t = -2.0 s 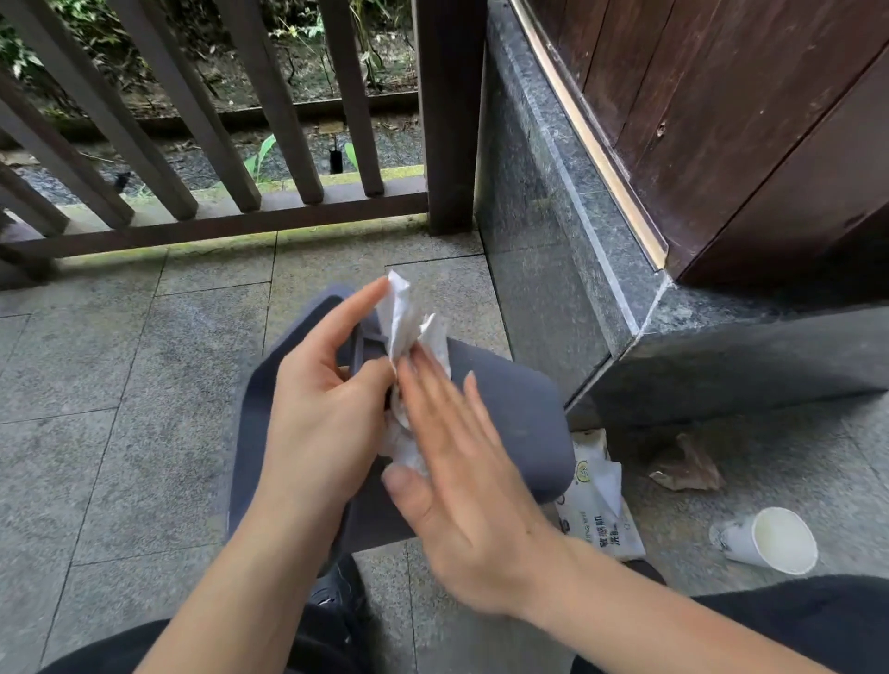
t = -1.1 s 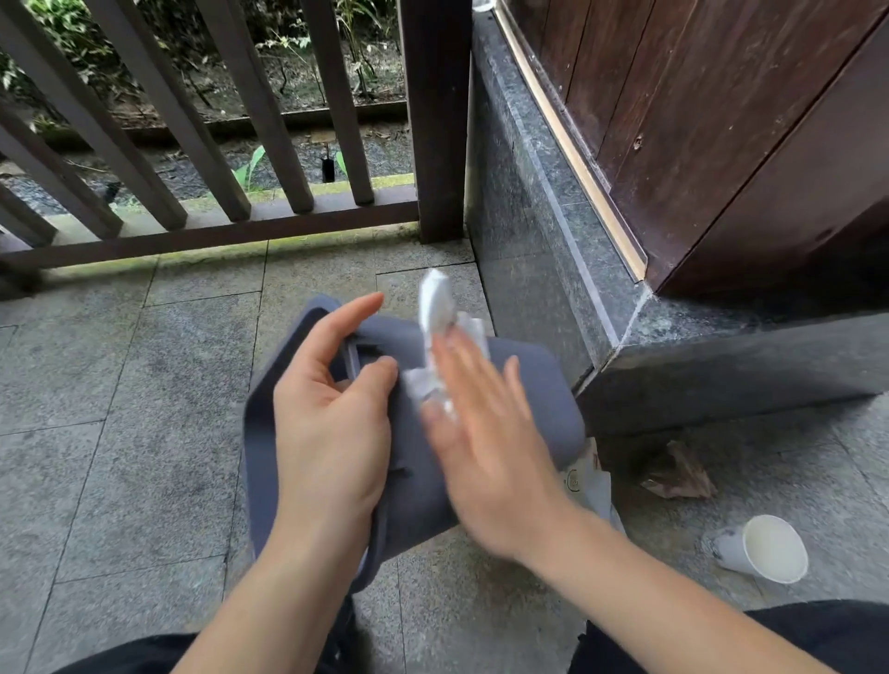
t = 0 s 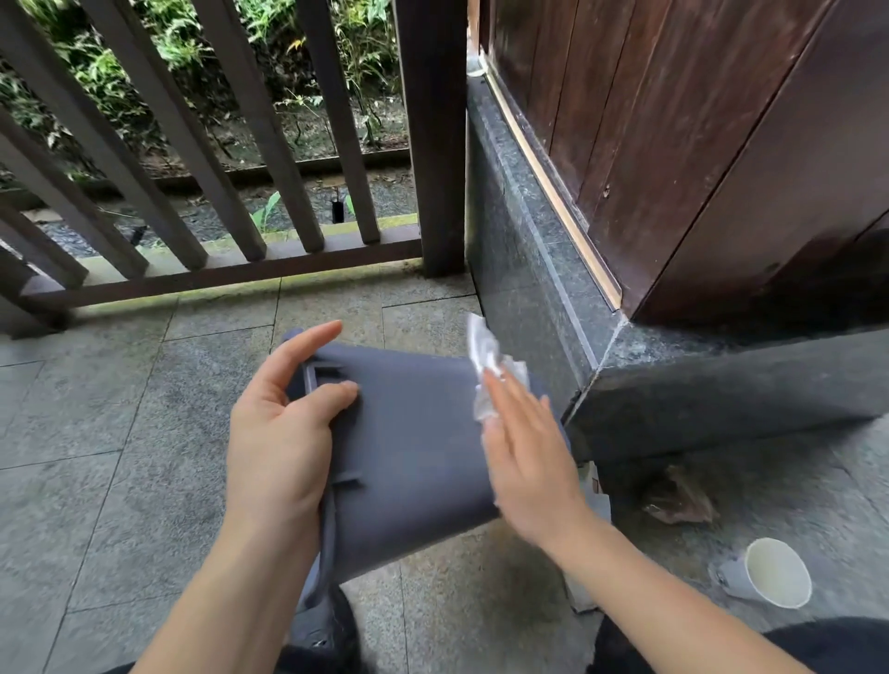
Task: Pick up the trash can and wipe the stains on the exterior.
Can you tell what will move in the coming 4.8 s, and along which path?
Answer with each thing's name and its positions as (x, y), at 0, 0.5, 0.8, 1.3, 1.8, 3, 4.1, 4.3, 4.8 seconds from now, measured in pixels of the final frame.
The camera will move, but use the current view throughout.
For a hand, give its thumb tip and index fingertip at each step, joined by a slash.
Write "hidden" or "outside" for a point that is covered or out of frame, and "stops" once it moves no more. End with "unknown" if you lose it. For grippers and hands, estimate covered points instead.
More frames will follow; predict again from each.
gray plastic trash can: (400, 452) (389, 476) (410, 464) (374, 461) (404, 464) (433, 427) (416, 503) (431, 513) (394, 520)
white wet wipe: (493, 368) (396, 371) (485, 385) (421, 379) (534, 380) (381, 457) (550, 354) (542, 363) (461, 394)
left hand: (354, 381)/(336, 312) (380, 407)/(387, 338) (366, 392)/(354, 323) (373, 401)/(375, 323) (356, 393)/(351, 309) (342, 375)/(312, 320) (320, 418)/(314, 320) (347, 428)/(345, 330) (392, 449)/(361, 304)
right hand: (491, 413)/(482, 363) (400, 434)/(387, 364) (477, 426)/(473, 371) (405, 426)/(399, 363) (527, 391)/(528, 359) (433, 570)/(383, 495) (562, 342)/(542, 327) (554, 355)/(531, 339) (474, 406)/(451, 367)

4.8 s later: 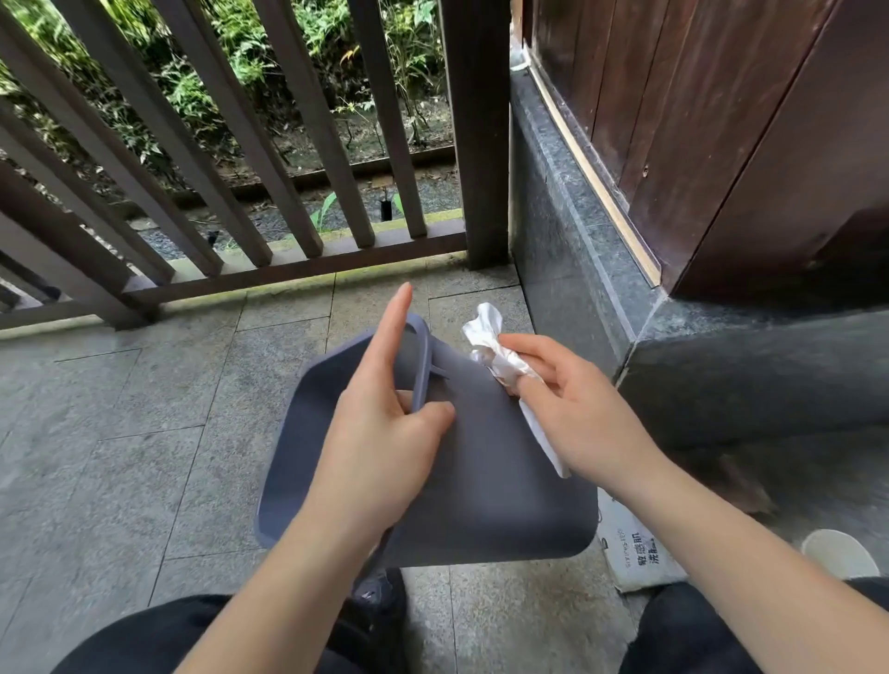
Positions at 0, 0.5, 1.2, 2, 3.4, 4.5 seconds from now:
gray plastic trash can: (444, 459) (439, 456) (462, 499) (471, 394) (435, 394) (409, 388)
white wet wipe: (503, 361) (527, 375) (528, 400) (453, 510) (560, 351) (369, 401)
left hand: (442, 402)/(417, 275) (500, 455)/(510, 330) (468, 376)/(402, 339) (431, 376)/(435, 303) (421, 350)/(396, 297) (360, 352)/(331, 293)
right hand: (515, 372)/(495, 337) (498, 392)/(507, 359) (516, 424)/(533, 386) (425, 508)/(431, 481) (549, 372)/(560, 340) (362, 488)/(360, 408)

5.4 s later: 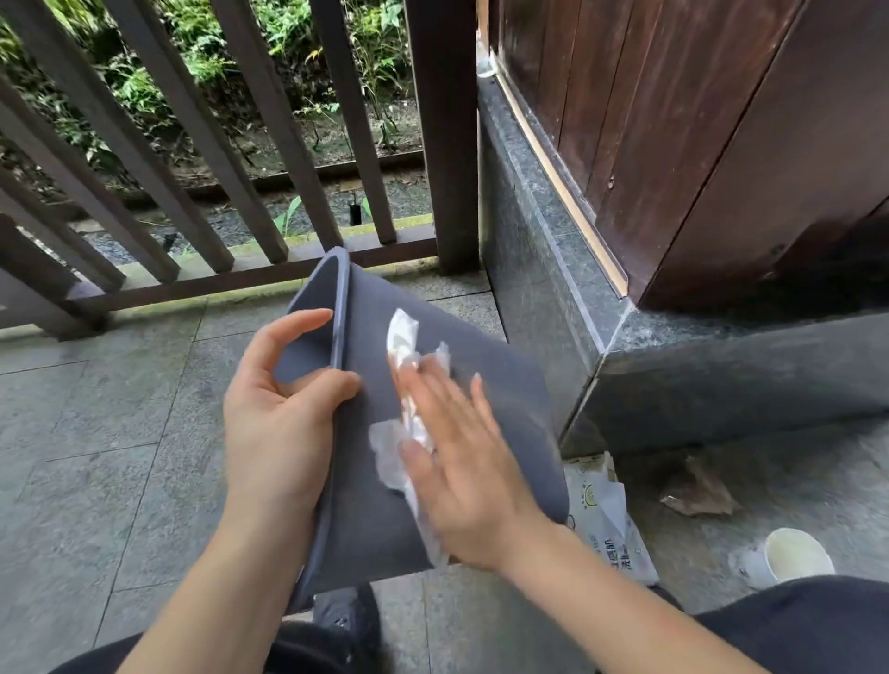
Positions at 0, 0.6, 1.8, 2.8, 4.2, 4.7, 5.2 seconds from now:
gray plastic trash can: (389, 424) (392, 413) (394, 448) (427, 435) (378, 443) (387, 423) (370, 436)
white wet wipe: (410, 403) (375, 440) (426, 412) (523, 415) (493, 387) (391, 430) (463, 371)
left hand: (356, 375)/(335, 310) (372, 377)/(353, 325) (391, 401)/(385, 373) (379, 388)/(353, 352) (364, 411)/(354, 356) (358, 398)/(341, 351) (357, 408)/(340, 350)
right hand: (409, 430)/(406, 360) (374, 502)/(367, 412) (417, 447)/(425, 378) (517, 403)/(532, 378) (489, 385)/(498, 361) (403, 457)/(388, 398) (469, 371)/(474, 337)

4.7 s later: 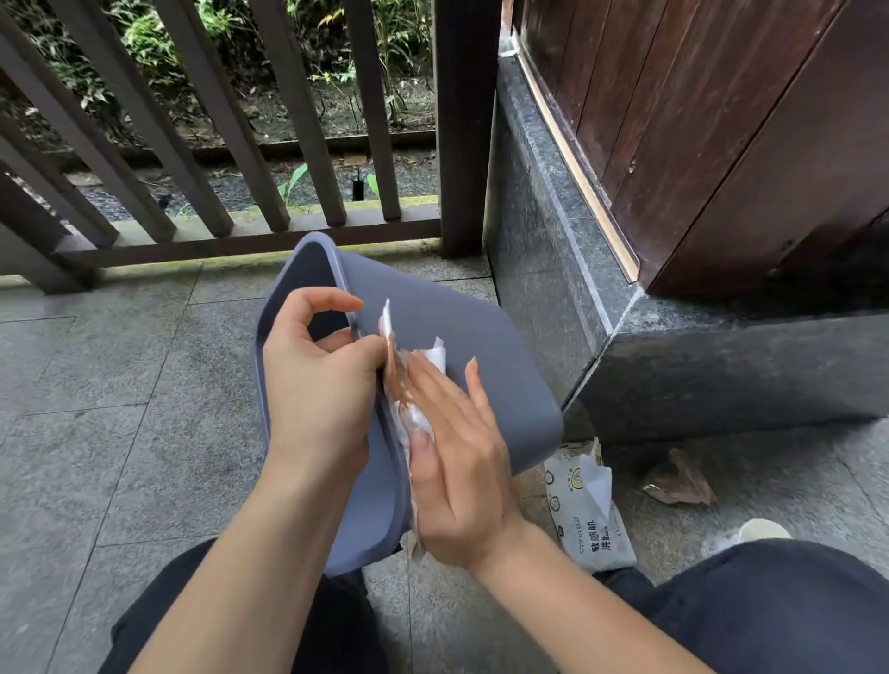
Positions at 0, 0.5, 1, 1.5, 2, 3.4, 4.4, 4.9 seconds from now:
gray plastic trash can: (403, 382) (391, 390) (406, 389) (411, 413) (400, 420) (375, 435) (397, 468) (412, 490)
white wet wipe: (407, 389) (473, 344) (525, 398) (452, 279) (460, 267) (541, 433) (567, 421) (587, 402)
left hand: (376, 356)/(364, 307) (379, 364)/(369, 302) (386, 377)/(374, 314) (393, 381)/(389, 289) (390, 395)/(394, 298) (352, 405)/(312, 326) (337, 429)/(361, 342) (358, 440)/(378, 374)
right hand: (419, 415)/(404, 360) (481, 343)/(485, 312) (528, 380)/(545, 360) (460, 302)/(459, 228) (459, 274)/(467, 218) (528, 432)/(550, 390) (546, 367)/(522, 346) (580, 350)/(557, 369)

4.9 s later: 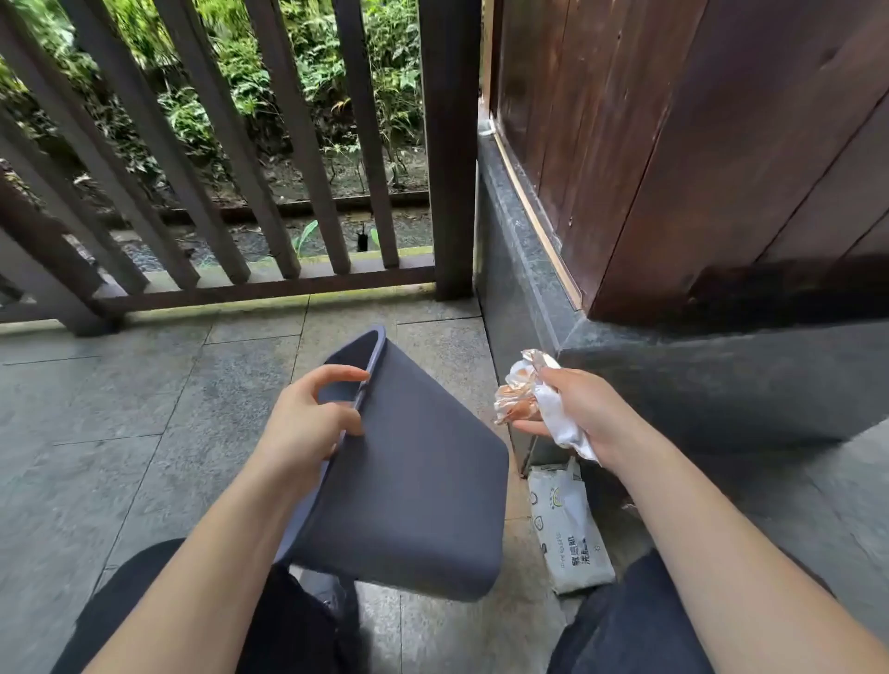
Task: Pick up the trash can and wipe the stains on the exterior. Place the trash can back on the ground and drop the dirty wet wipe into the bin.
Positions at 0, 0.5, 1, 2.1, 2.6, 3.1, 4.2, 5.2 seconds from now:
gray plastic trash can: (396, 472) (380, 397) (400, 318) (409, 343) (419, 345) (428, 330) (428, 320) (428, 320)
white wet wipe: (539, 403) (505, 375) (492, 372) (507, 379) (505, 379) (492, 383) (497, 381) (456, 354)
left hand: (353, 432)/(370, 378) (371, 357)/(383, 330) (384, 300)/(391, 284) (464, 367)/(462, 334) (423, 394)/(415, 355) (448, 369)/(427, 338) (499, 371)/(510, 369) (459, 359)/(460, 332)
right hand: (530, 360)/(516, 378) (499, 343)/(488, 360) (491, 340)/(475, 351) (497, 352)/(488, 357) (490, 350)/(482, 354) (481, 350)/(473, 357) (499, 319)/(467, 343) (464, 342)/(467, 357)

